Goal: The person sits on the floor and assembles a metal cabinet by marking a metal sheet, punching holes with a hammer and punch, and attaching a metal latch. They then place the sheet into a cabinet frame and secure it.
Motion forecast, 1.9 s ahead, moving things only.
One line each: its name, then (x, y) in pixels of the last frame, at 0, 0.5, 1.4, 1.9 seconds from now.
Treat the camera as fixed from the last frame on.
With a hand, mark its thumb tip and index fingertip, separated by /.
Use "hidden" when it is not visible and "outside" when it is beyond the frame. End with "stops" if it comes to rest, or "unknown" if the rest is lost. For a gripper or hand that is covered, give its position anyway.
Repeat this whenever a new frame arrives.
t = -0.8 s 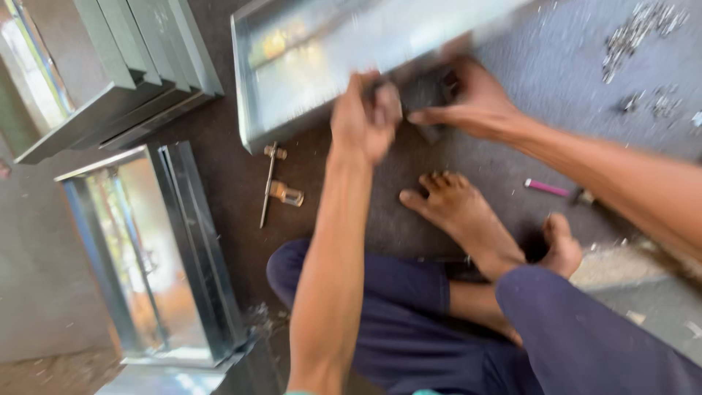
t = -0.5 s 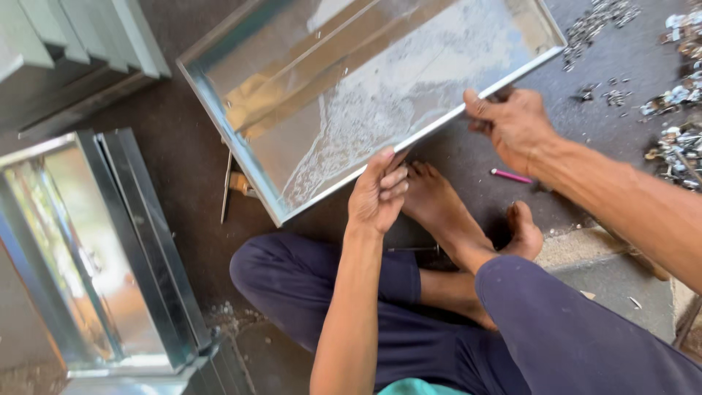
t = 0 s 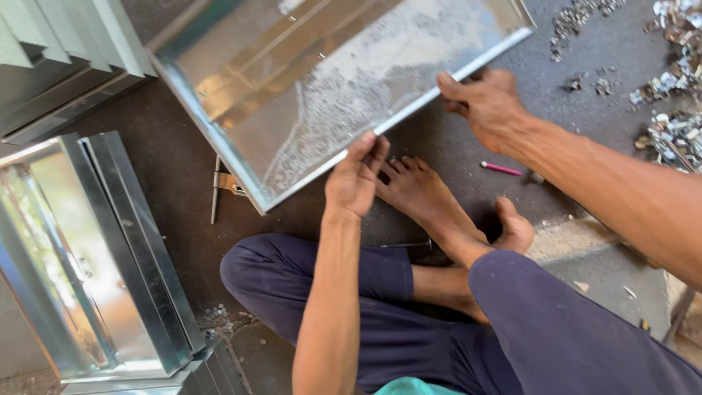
wooden-handled hammer: (598, 214) (586, 206) (445, 122) (456, 115)
left hand: (370, 140)/(369, 134) (368, 143)/(360, 134) (374, 138)/(359, 125) (373, 137)/(354, 124)
right hand: (397, 186)/(387, 165) (397, 197)/(382, 181) (468, 161)/(497, 176) (484, 160)/(506, 174)

